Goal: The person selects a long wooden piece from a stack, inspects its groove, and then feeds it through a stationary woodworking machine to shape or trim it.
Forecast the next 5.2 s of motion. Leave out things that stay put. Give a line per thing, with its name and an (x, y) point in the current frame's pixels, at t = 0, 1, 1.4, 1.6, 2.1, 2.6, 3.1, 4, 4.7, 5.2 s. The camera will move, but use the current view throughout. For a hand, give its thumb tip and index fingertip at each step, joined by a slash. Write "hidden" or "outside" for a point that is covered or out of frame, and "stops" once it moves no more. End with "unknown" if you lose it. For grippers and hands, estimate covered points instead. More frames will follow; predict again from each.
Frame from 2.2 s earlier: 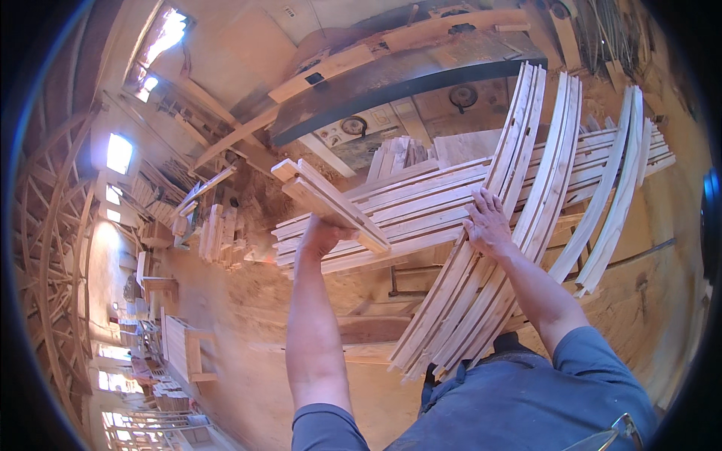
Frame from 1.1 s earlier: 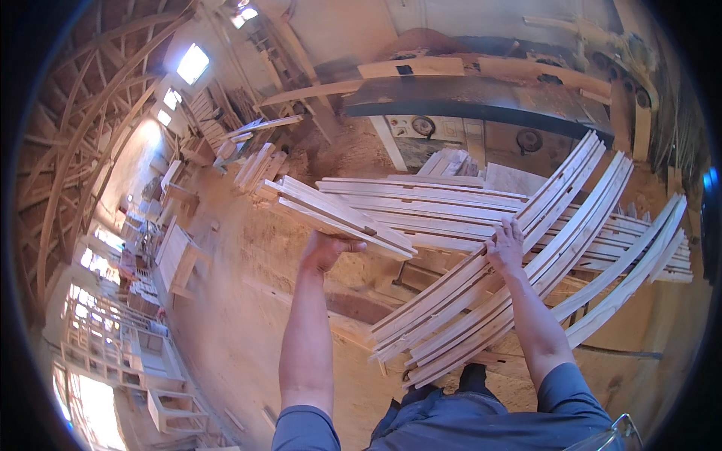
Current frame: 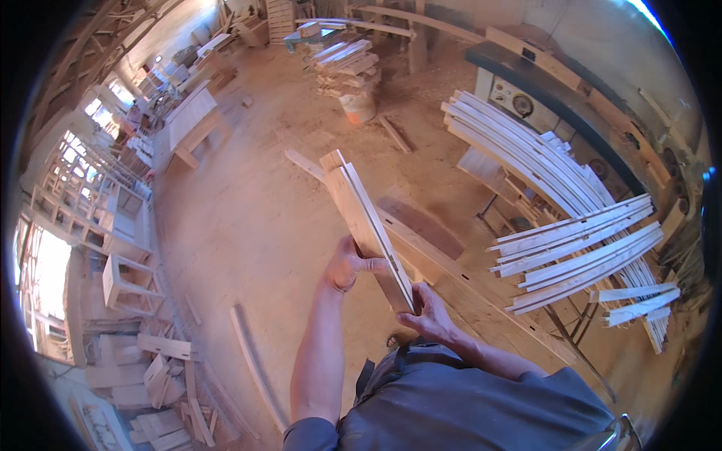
short grooved wooden piece: (368, 230) (242, 227) (226, 191) (219, 172) (229, 130) (254, 104) (274, 70) (332, 59) (345, 62) (346, 57)
left hand: (385, 265)/(385, 242) (212, 219)/(233, 209) (202, 191)/(218, 180) (197, 175)/(209, 165) (222, 132)/(231, 129) (254, 107)/(258, 109) (271, 73)/(279, 74) (337, 55)/(335, 59) (345, 59)/(346, 61) (348, 55)/(349, 58)
right hand: (399, 317)/(407, 293) (277, 257)/(283, 242) (251, 208)/(248, 191) (241, 180)/(239, 173) (231, 134)/(233, 137) (242, 119)/(254, 117) (258, 86)/(271, 82) (320, 90)/(327, 95) (335, 90)/(343, 93) (355, 101)/(363, 105)

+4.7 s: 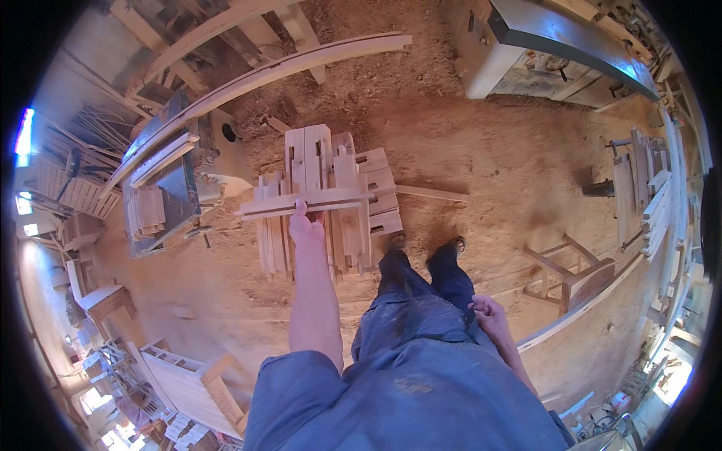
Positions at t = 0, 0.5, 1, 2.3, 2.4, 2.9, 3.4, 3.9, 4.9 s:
short grooved wooden piece: (305, 203) (280, 187) hidden hidden hidden hidden hidden hidden hidden
short grooved wooden piece: hidden hidden (665, 183) (665, 170) (666, 161) (666, 99) (631, 52) (602, 30) (591, 17)
left hand: (298, 200)/(299, 198) (281, 182)/(283, 182) (437, 156)/(424, 142) (585, 104)/(585, 102) (611, 113)/(608, 110) (647, 90)/(649, 107) (616, 77)/(608, 68) (572, 10)/(566, 7) (573, 34)/(566, 36)
right hand: (472, 312)/(473, 297) (517, 294)/(518, 281) (526, 255)/(526, 246) (636, 170)/(638, 185) (640, 168)/(637, 175) (642, 130)/(636, 127) (626, 82)/(625, 67) (608, 58)/(602, 54) (599, 43)/(592, 34)

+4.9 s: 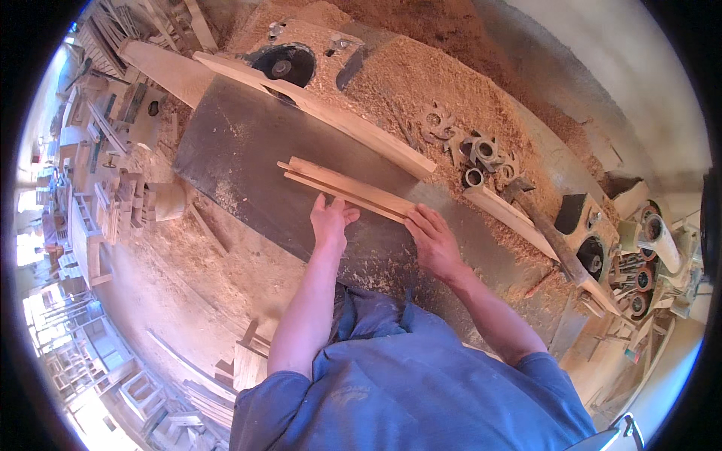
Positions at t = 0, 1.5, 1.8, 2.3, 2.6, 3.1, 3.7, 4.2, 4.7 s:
short grooved wooden piece: (347, 191) (328, 121) (316, 114) (293, 104) (277, 94) (250, 82) (228, 80) (193, 95) (149, 248)
left hand: (340, 196)/(335, 193) (327, 141)/(325, 140) (318, 135)/(317, 134) (297, 122)/(297, 120) (282, 116)/(282, 113) (257, 100)/(259, 99) (242, 91)/(241, 90) (201, 157)/(203, 157) (186, 230)/(189, 229)
right hand: (420, 242)/(408, 219) (369, 184)/(358, 173) (363, 178)/(349, 167) (340, 166)/(326, 154) (319, 152)/(307, 141) (289, 134)/(277, 122) (269, 120)/(257, 110) (243, 122)/(233, 103) (210, 234)/(202, 213)

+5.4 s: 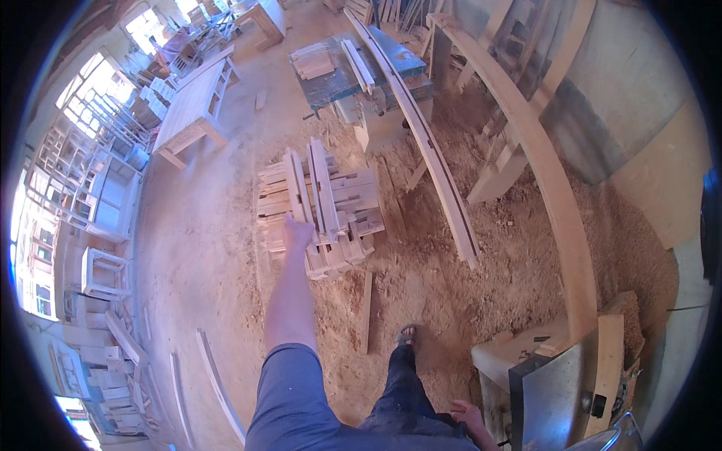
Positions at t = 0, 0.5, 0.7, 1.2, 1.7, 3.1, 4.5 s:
left hand: (313, 224)/(289, 214) (315, 260)/(304, 254) (385, 323)/(377, 307) (509, 395)/(522, 375) outside outside outside
right hand: (450, 415)/(453, 402) (434, 407)/(436, 402) (428, 417)/(431, 405) outside outside outside outside

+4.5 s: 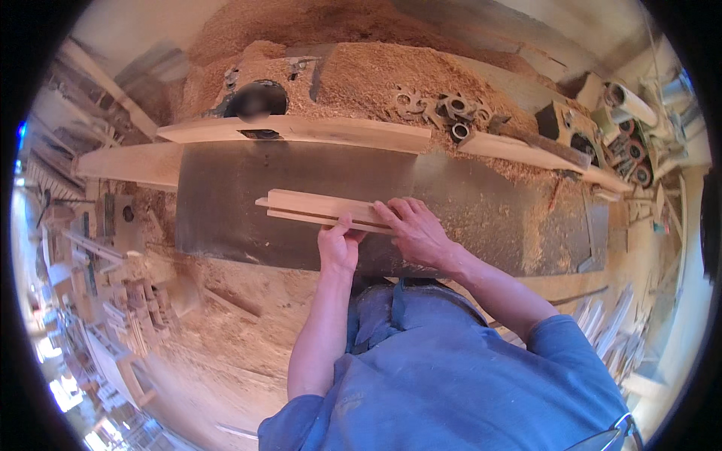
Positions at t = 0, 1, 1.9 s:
short grooved wooden piece: (335, 212) (356, 243) (297, 280)
left hand: (343, 211)/(339, 201) (338, 243)/(337, 233) (266, 308)/(270, 311)
right hand: (397, 236)/(379, 205) (407, 234)/(374, 247) (327, 263)/(305, 275)

